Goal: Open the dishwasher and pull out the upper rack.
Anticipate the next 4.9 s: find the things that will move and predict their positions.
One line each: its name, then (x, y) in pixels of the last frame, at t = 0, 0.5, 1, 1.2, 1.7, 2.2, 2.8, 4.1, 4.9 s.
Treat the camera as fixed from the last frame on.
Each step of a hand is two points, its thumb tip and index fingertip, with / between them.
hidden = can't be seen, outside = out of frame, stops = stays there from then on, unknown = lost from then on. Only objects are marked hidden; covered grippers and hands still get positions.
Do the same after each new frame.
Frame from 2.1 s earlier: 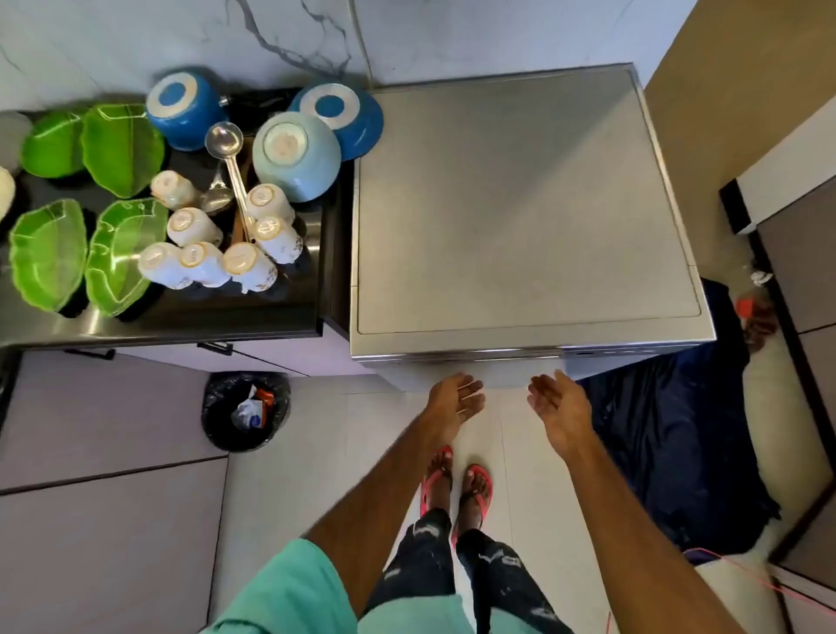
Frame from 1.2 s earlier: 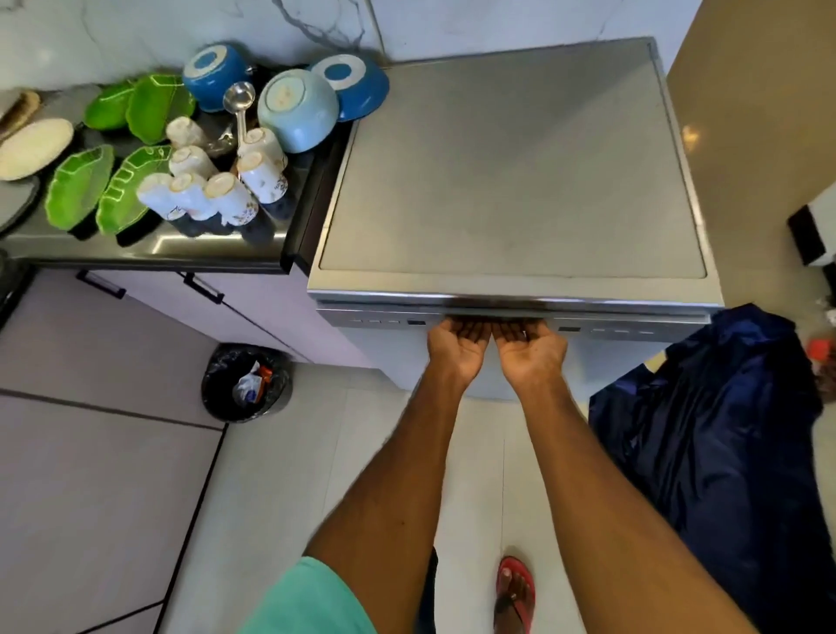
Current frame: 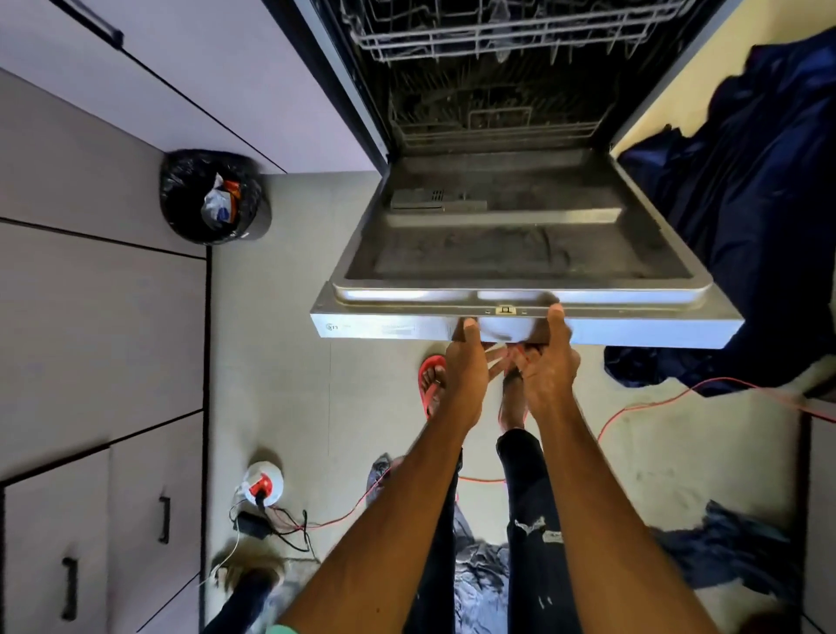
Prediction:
steel dishwasher door: (512, 242) (507, 245) (496, 271) (498, 273) (497, 269) (491, 276) stops
upper wire dishwasher rack: (509, 24) (509, 24) (509, 24) (509, 24) (509, 24) (509, 24) outside (508, 80) (508, 166)
left hand: (471, 323)/(492, 335) (487, 322)/(470, 301) (465, 385)/(470, 357) (458, 395)/(468, 364) (450, 382)/(458, 364) (461, 182)/(462, 189) (451, 15)/(453, 27) (451, 208)/(451, 217) (451, 314)/(451, 319)
right hand: (549, 315)/(533, 326) (498, 315)/(521, 288) (487, 376)/(498, 355) (483, 379)/(494, 359) (488, 373)/(496, 356) (495, 203)/(493, 202) outside/(555, 15) (558, 199)/(546, 201) (560, 313)/(548, 308)

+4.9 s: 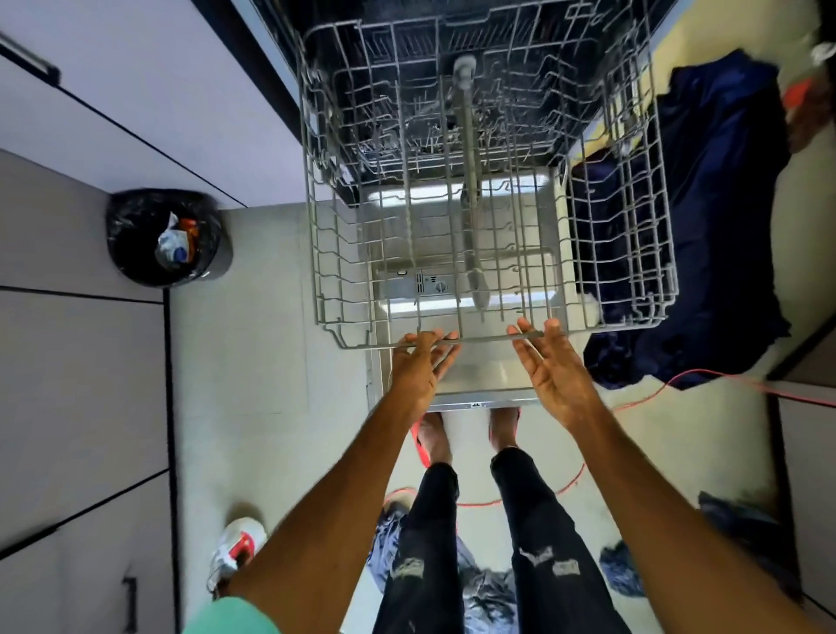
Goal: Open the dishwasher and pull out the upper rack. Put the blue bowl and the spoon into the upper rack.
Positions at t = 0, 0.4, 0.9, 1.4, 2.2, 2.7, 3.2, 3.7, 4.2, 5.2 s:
left hand: (441, 335)/(441, 340) (439, 350)/(436, 347) (433, 364)/(424, 372) (316, 464)/(316, 473) outside outside outside outside outside outside
right hand: (551, 323)/(537, 319) (549, 340)/(539, 335) (542, 351)/(539, 353) (384, 437)/(376, 436) outside outside outside outside outside outside

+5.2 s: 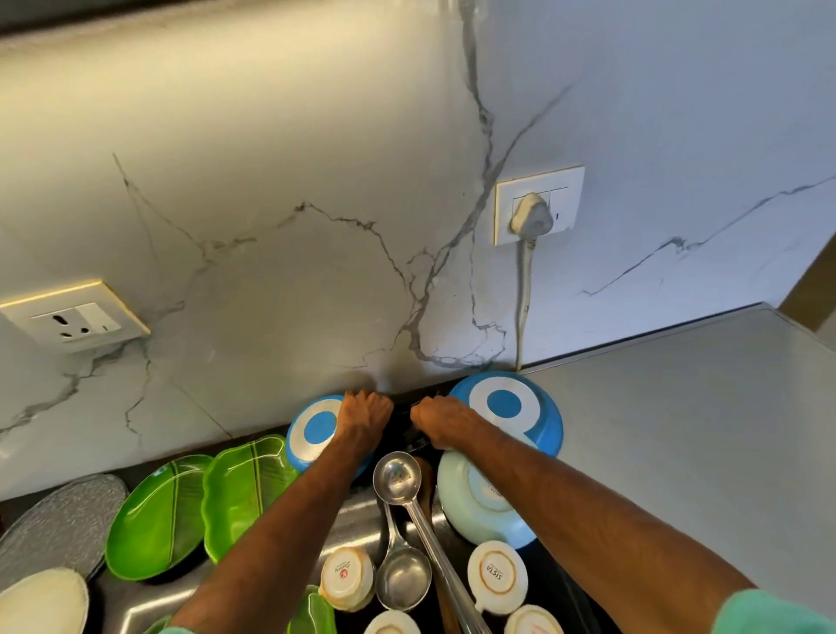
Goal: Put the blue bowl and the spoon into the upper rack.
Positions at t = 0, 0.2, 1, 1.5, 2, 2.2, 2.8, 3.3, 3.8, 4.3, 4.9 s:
small blue saucepan: (327, 431) (322, 432) (316, 425) (317, 385) (374, 363) (419, 376) outside outside outside outside outside
blue frying pan: (507, 413) (505, 413) (501, 388) (502, 349) (552, 312) (627, 309) outside hidden outside outside outside
left hand: (379, 415)/(381, 401) (369, 412)/(372, 396) (328, 433)/(330, 412) (328, 401)/(334, 372) (400, 386)/(403, 343) (450, 404)/(453, 363) outside outside outside outside outside
right hand: (436, 434)/(424, 420) (436, 436)/(425, 421) (439, 391)/(428, 365) (464, 344)/(463, 298) (524, 325)/(526, 283) (615, 337)/(618, 288) outside unknown

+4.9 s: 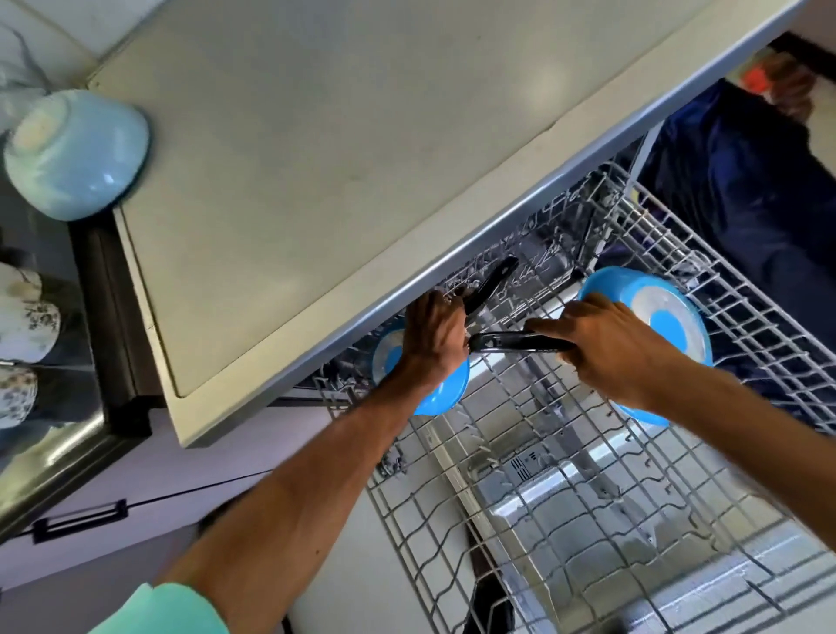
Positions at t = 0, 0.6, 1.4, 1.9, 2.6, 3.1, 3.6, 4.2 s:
small blue saucepan: (421, 370) (418, 387) (416, 388) (383, 411) stops
blue frying pan: (647, 337) (568, 270) (564, 283) (548, 309) stops
left hand: (461, 325)/(453, 299) (459, 347)/(446, 328) (445, 349)/(415, 305) (349, 515)/(358, 459) outside outside outside (8, 188)/(7, 152)
right hand: (553, 348)/(520, 316) (516, 312)/(473, 304) (517, 310)/(501, 269) (414, 460)/(381, 412) outside outside outside outside/(110, 116)

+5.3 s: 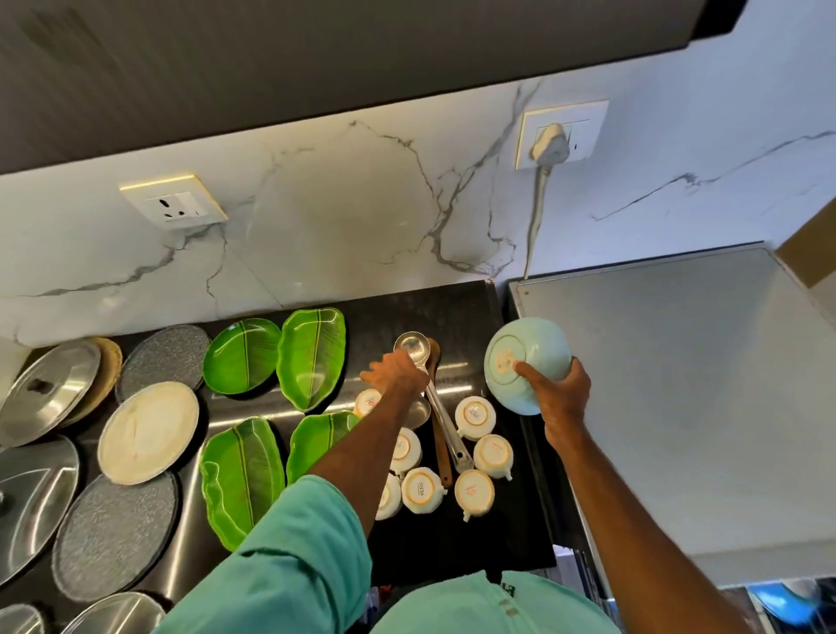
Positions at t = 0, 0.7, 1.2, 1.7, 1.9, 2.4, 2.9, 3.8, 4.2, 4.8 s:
light blue bowl: (528, 365) (524, 360) (529, 365) (526, 350) (526, 343) (556, 374) (662, 542) outside outside outside
long steel ladle: (435, 399) (430, 395) (430, 390) (410, 336) (392, 311) (426, 361) (544, 505) outside outside outside
short steel ladle: (415, 410) (417, 410) (420, 407) (408, 365) (409, 374) (410, 405) (538, 556) outside outside outside
left hand: (424, 376)/(403, 366) (430, 364)/(407, 374) (436, 352)/(418, 373) (405, 311)/(405, 326) (386, 283)/(393, 295) (430, 332)/(446, 338) (561, 476)/(577, 490) outside outside outside
right hand: (518, 362)/(554, 352) (509, 360)/(551, 349) (515, 365)/(556, 355) (513, 350)/(554, 338) (515, 343)/(555, 331) (545, 381)/(588, 365) (695, 562)/(702, 540) outside outside outside

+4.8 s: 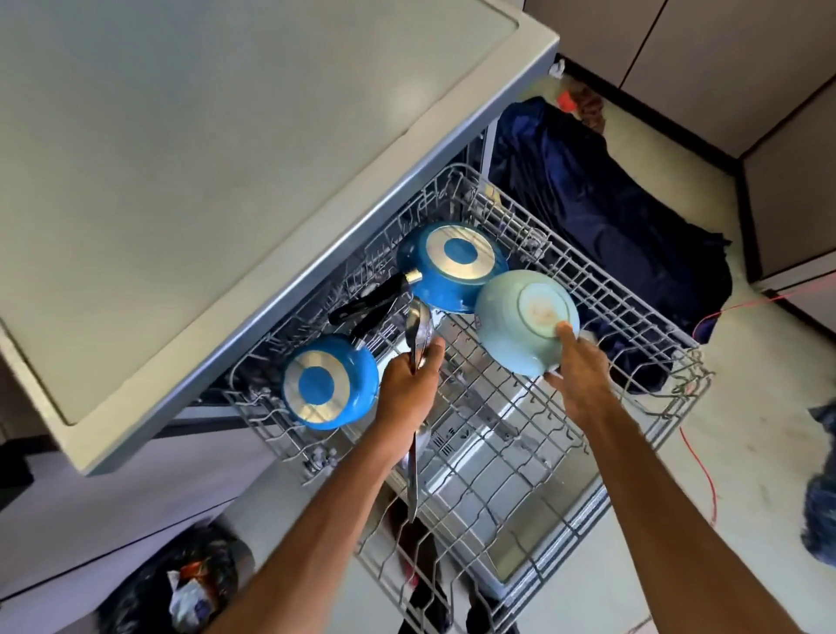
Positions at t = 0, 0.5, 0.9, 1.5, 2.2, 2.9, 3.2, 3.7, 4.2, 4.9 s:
long steel ladle: (415, 392) (399, 414) (414, 419) (450, 367) (440, 354) (410, 342) stops
short steel ladle: (415, 438) (413, 462) (448, 400) (531, 416) (497, 425) (433, 368) (441, 359) (451, 363) (445, 368) (446, 372)
left hand: (444, 338)/(428, 375) (409, 344)/(437, 384) (414, 354)/(431, 360) (444, 347)/(450, 340) (433, 349)/(434, 351) (413, 370)/(424, 372) (419, 362)/(422, 362) (408, 381)/(408, 374) (406, 358)/(396, 357) (427, 352)/(400, 347)
right hand: (560, 324)/(565, 334) (415, 416)/(404, 419) (453, 396)/(441, 424) (523, 411)/(524, 425) (487, 416)/(495, 428) (482, 387)/(462, 371) (462, 406)/(463, 394) (487, 379)/(480, 362) (469, 382)/(458, 390) (478, 388)/(481, 362)

